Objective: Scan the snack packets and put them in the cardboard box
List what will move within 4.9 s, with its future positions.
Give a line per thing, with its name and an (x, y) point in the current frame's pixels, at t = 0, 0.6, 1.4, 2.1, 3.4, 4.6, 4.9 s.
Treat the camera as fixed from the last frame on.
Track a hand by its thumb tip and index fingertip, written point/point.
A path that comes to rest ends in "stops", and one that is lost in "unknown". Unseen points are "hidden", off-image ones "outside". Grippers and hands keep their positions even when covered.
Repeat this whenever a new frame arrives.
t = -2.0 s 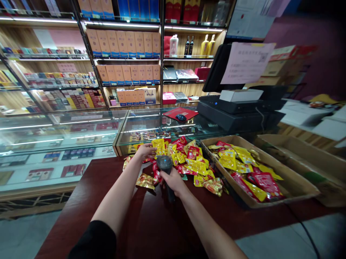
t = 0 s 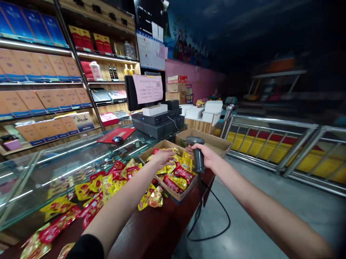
dark grey barcode scanner: (197, 153) (111, 207) (96, 236) (111, 216) (98, 212) (154, 166) (163, 159)
gold snack packet: (67, 251) (67, 251) (72, 249) (94, 220) (92, 189) (108, 186) (147, 158)
left hand: (177, 153)/(175, 150) (73, 215)/(76, 205) (58, 244)/(67, 233) (93, 223)/(95, 218) (95, 197)/(92, 194) (102, 181)/(108, 183) (139, 152)/(146, 157)
right hand: (190, 149)/(188, 147) (103, 208)/(99, 208) (84, 242)/(84, 238) (101, 216)/(102, 213) (83, 216)/(89, 220) unknown

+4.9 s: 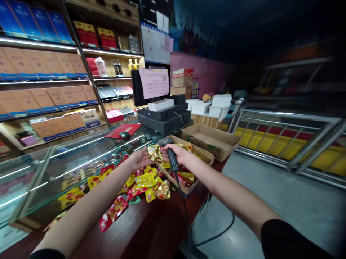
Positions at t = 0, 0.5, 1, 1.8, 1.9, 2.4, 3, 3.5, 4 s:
dark grey barcode scanner: (171, 154) (198, 142) (143, 172) (130, 201) (130, 203) (122, 208) (122, 209) (111, 220) (111, 220)
gold snack packet: (155, 153) (178, 149) hidden hidden hidden hidden hidden hidden hidden
red snack packet: (114, 213) (114, 213) (114, 213) (113, 212) (114, 215) (108, 216) (108, 212) (97, 191) (100, 189)
left hand: (147, 147)/(154, 152) (169, 138)/(174, 145) (109, 164)/(118, 168) (105, 223)/(103, 211) (110, 229)/(107, 211) (103, 216)/(108, 217) (100, 214)/(103, 210) (92, 192)/(92, 190) (95, 190)/(94, 188)
right hand: (164, 150)/(163, 149) (191, 138)/(192, 138) (137, 170)/(135, 169) (121, 200)/(122, 198) (121, 202)/(121, 199) (114, 210)/(111, 206) (113, 212)/(111, 207) (100, 227)/(102, 224) (100, 226)/(103, 227)

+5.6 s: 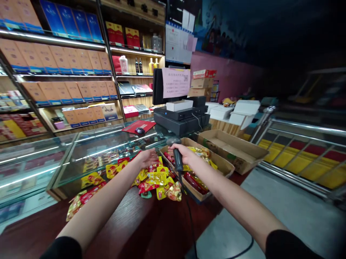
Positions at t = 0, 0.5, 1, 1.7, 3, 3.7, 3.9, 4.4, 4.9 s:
dark grey barcode scanner: (177, 155) (134, 186) (131, 196) (130, 199) (120, 203) (124, 194) (131, 183) (175, 162) (204, 156)
red snack packet: (115, 189) (115, 189) (116, 196) (114, 199) (112, 169) (117, 171) (120, 179) (160, 158) (192, 160)
left hand: (155, 149)/(157, 152) (107, 182)/(108, 178) (110, 192)/(113, 190) (110, 196)/(110, 194) (110, 167)/(108, 166) (112, 170)/(111, 168) (117, 176)/(115, 174) (154, 155)/(156, 155) (181, 154)/(180, 156)
right hand: (171, 148)/(170, 148) (127, 184)/(126, 184) (124, 193)/(124, 191) (123, 196)/(123, 195) (108, 204)/(113, 206) (113, 196)/(116, 191) (122, 181)/(123, 179) (167, 156)/(169, 156) (197, 149)/(198, 151)

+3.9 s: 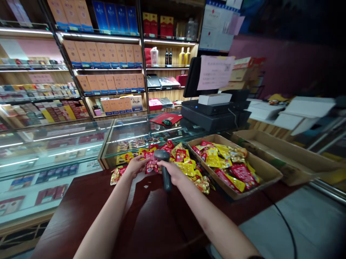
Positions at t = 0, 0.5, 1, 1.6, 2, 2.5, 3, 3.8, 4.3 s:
dark grey barcode scanner: (164, 167) (209, 156) (247, 155) (174, 164) (178, 158) (166, 172) (169, 184) (173, 169) (170, 162)
red snack packet: (151, 163) (190, 151) (226, 159) stops
left hand: (151, 159)/(148, 157) (186, 146)/(188, 147) (216, 149)/(215, 151) (141, 161)/(141, 159) (147, 159)/(147, 157) (160, 167)/(152, 160) (150, 181)/(142, 174) (161, 166)/(160, 165) (155, 167)/(156, 165)
right hand: (157, 163)/(157, 162) (201, 149)/(203, 150) (238, 147)/(240, 149) (167, 161)/(166, 160) (171, 155)/(171, 154) (161, 172)/(159, 166) (164, 185)/(161, 180) (169, 167)/(167, 165) (165, 161)/(163, 160)

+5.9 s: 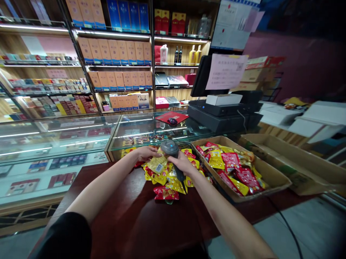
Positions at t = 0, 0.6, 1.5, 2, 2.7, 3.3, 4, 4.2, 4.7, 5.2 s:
dark grey barcode scanner: (173, 158) (169, 170) (169, 179) (177, 168) (250, 159) (200, 191) (197, 188) (189, 187) (174, 174) (169, 174)
pale gold snack packet: (157, 164) (157, 146) (159, 154) (162, 163) (222, 151) (228, 173) stops
yellow snack packet: hidden hidden hidden hidden hidden (181, 186) (175, 163) (173, 157) (167, 145) (163, 145)
left hand: (161, 155)/(160, 153) (158, 142)/(156, 142) (159, 152)/(156, 151) (162, 158)/(160, 157) (214, 148)/(218, 149) (176, 181)/(179, 176) unknown
right hand: (169, 158)/(166, 155) (161, 168)/(164, 173) (162, 178)/(164, 183) (170, 166)/(168, 163) (236, 154)/(237, 153) (192, 188)/(191, 185) (186, 185)/(186, 181) (179, 185)/(180, 184) (166, 173)/(168, 177) (161, 173)/(162, 175)

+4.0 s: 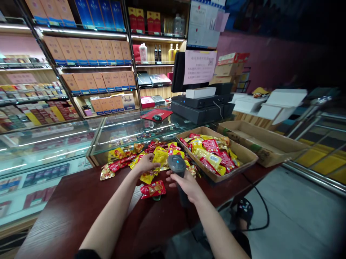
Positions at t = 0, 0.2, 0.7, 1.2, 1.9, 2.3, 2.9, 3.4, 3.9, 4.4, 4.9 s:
dark grey barcode scanner: (180, 175) (172, 176) (159, 166) (153, 167) (154, 169) (167, 159) (230, 137) (212, 148) (176, 185) (173, 182) (165, 181)
yellow snack packet: (159, 156) (157, 151) (150, 140) (146, 140) (146, 143) (154, 152) (210, 135) hidden hidden hidden hidden
red snack packet: (153, 190) (153, 190) (153, 190) (153, 190) (153, 190) (153, 190) (153, 190) (153, 190) (153, 190) (155, 181) (151, 174)
right hand: (169, 174)/(169, 171) (163, 175)/(164, 175) (151, 167)/(152, 170) (146, 168)/(147, 169) (147, 169)/(148, 172) (162, 155)/(162, 154) (222, 133)/(224, 133) (205, 145)/(203, 142) (169, 180)/(167, 177) (169, 173)/(169, 172) (159, 180)/(156, 174)

